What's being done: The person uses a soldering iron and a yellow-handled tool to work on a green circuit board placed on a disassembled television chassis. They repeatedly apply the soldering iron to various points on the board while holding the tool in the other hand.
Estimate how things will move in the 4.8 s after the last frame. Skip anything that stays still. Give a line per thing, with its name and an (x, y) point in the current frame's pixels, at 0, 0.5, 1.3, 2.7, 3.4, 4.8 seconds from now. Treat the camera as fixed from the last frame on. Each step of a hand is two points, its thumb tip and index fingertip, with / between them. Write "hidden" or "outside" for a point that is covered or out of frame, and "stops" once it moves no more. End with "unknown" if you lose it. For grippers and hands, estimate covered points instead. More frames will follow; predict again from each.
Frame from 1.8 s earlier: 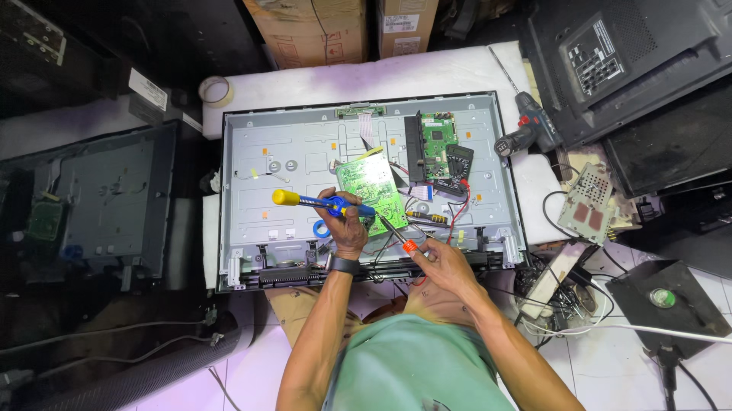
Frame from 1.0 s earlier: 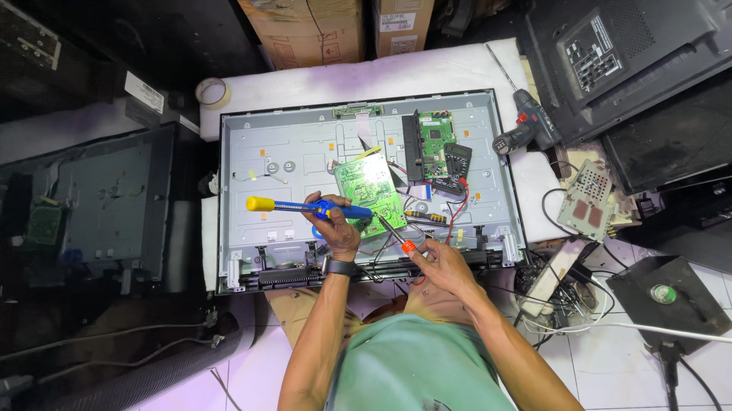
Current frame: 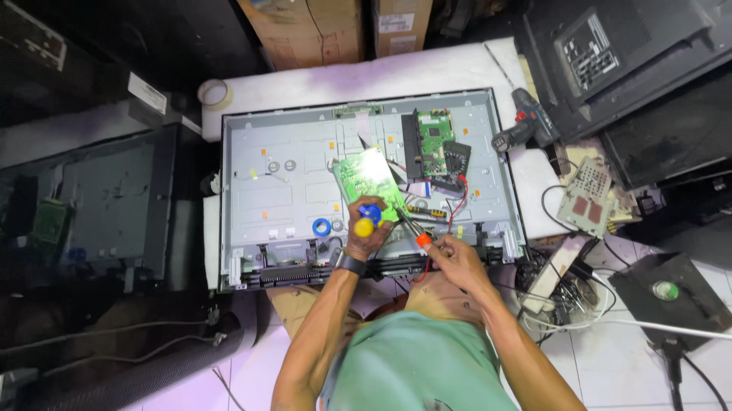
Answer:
blue and yellow desoldering pump: (368, 216) (308, 242) (388, 321) (355, 240) (340, 214) (350, 209)
orange-handled soldering iron: (424, 241) (427, 249) (448, 248) (437, 229) (408, 250) (406, 246)
left hand: (392, 222)/(374, 203) (324, 245)/(309, 227) (380, 328)/(385, 311) (360, 254)/(355, 233) (356, 219)/(348, 212) (363, 217)/(355, 210)
right hand: (428, 249)/(431, 251) (432, 260)/(434, 256) (453, 257)/(440, 261) (437, 236)/(433, 247) (413, 262)/(411, 266) (408, 256)/(407, 260)

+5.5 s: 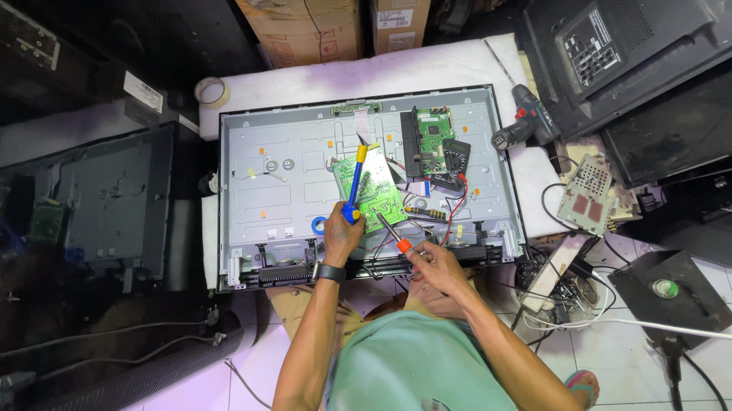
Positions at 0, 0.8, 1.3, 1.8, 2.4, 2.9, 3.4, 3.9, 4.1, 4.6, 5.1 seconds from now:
blue and yellow desoldering pump: (349, 209) (350, 209) (350, 209) (350, 209) (352, 209) (352, 209) (352, 210) (353, 209) (353, 209) (353, 210) (339, 237)
left hand: (363, 219)/(354, 211) (363, 217)/(355, 209) (364, 217)/(354, 209) (363, 217)/(356, 209) (364, 219)/(355, 211) (365, 218)/(356, 210) (365, 218)/(356, 210) (365, 216)/(356, 209) (364, 216)/(356, 209) (364, 217)/(356, 210) (355, 244)/(347, 235)

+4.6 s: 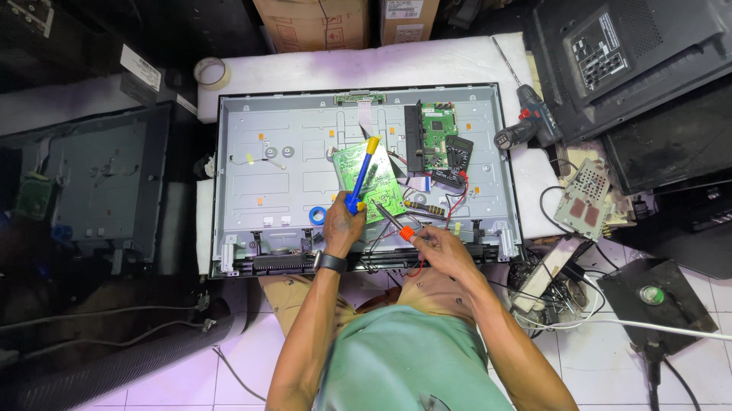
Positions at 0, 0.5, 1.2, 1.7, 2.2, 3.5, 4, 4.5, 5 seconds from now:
blue and yellow desoldering pump: (353, 201) (338, 228) (343, 233) (341, 234) (341, 235) (339, 236) (347, 275) (375, 298) (386, 296)
orange-handled soldering iron: (407, 233) (402, 237) (397, 239) (398, 238) (401, 239) (397, 241) (420, 216) (432, 210) (432, 214)
left hand: (364, 208)/(356, 201) (354, 235)/(346, 226) (358, 239)/(347, 227) (360, 239)/(352, 225) (359, 240)/(351, 225) (358, 242)/(349, 228) (349, 296)/(352, 260) (374, 299)/(375, 286) (388, 308)/(394, 295)
right hand: (413, 240)/(415, 243) (409, 246)/(409, 249) (402, 247)/(401, 253) (402, 246)/(403, 252) (407, 244)/(406, 250) (401, 248)/(402, 253) (425, 226)/(424, 219) (439, 224)/(433, 220) (439, 226)/(432, 228)

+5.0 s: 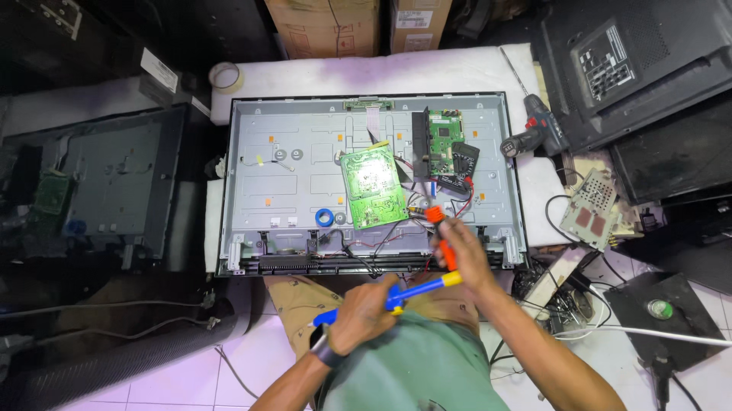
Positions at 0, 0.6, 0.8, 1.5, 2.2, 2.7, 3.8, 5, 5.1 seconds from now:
blue and yellow desoldering pump: (389, 297) (314, 202) (320, 194) (328, 191) stops
orange-handled soldering iron: (436, 216) (397, 247) (394, 246) (394, 244) (390, 246) (391, 245) (393, 245) (407, 235) (404, 239)
left hand: (391, 308)/(397, 296) (333, 199)/(317, 187) (338, 190)/(321, 179) (348, 191)/(332, 178) stops
right hand: (442, 228)/(435, 230) (402, 255)/(398, 258) (400, 255)/(396, 258) (395, 253)/(397, 255) (389, 258)/(393, 259) (393, 255)/(396, 258) (395, 253)/(397, 257) (413, 247)/(418, 243) (409, 251)/(413, 250)

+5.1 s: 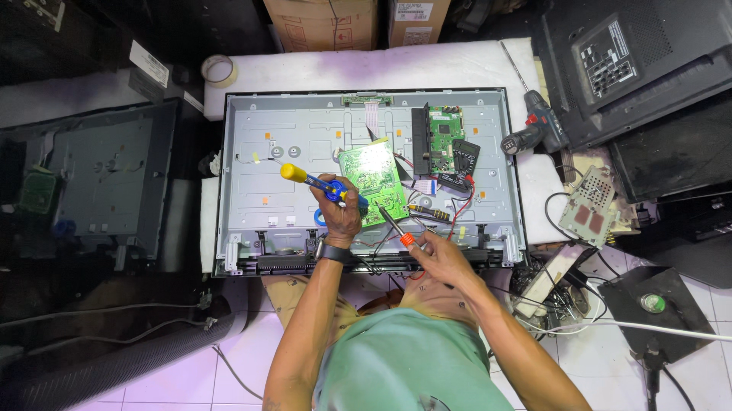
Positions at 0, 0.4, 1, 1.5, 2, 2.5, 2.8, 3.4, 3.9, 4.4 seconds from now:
orange-handled soldering iron: (407, 240) (405, 242) (417, 229) (405, 243) (408, 239) (404, 243) (403, 243) (402, 243) (407, 241) (401, 244)
right hand: (412, 252)/(416, 251) (410, 252)/(413, 252) (426, 236)/(429, 229) (410, 250)/(413, 249) (417, 245)/(420, 244) (411, 251)/(414, 249) (412, 251)/(415, 249) (406, 252)/(411, 251) (415, 249)/(419, 247) (403, 255)/(408, 254)

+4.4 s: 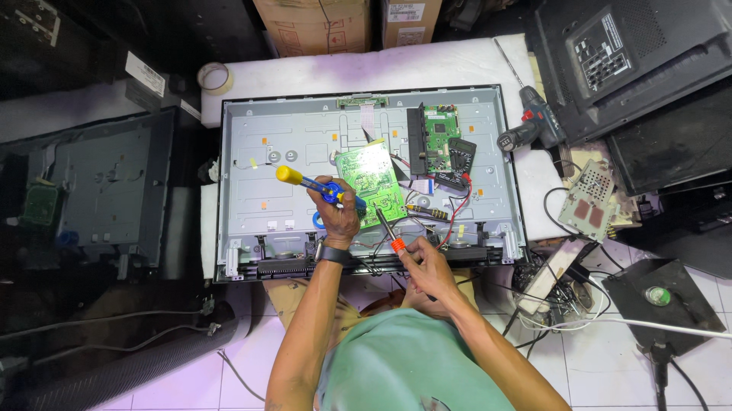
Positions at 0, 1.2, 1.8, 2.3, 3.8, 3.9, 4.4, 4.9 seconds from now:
blue and yellow desoldering pump: (328, 192) (334, 186) (379, 211) (321, 225) (343, 223) (343, 227) (341, 266) (331, 316)
orange-handled soldering iron: (398, 245) (400, 245) (431, 249) (427, 245) (457, 213) (461, 222) (472, 274) (472, 269)
large green circuit board: (371, 185) (371, 185) (371, 185) (371, 185) (392, 186) (392, 192) (388, 240) (384, 265)
left hand: (350, 191)/(332, 179) (353, 186)/(339, 173) (400, 216)/(381, 194) (346, 222)/(330, 218) (376, 229)/(349, 210) (377, 234)/(349, 216) (382, 269)/(348, 259) (351, 321)/(349, 301)
right hand: (400, 256)/(406, 255) (403, 254)/(409, 252) (436, 256)/(438, 257) (433, 253)/(434, 254) (417, 224)/(438, 224) (422, 233)/(440, 234) (426, 280)/(448, 286) (432, 293)/(455, 291)

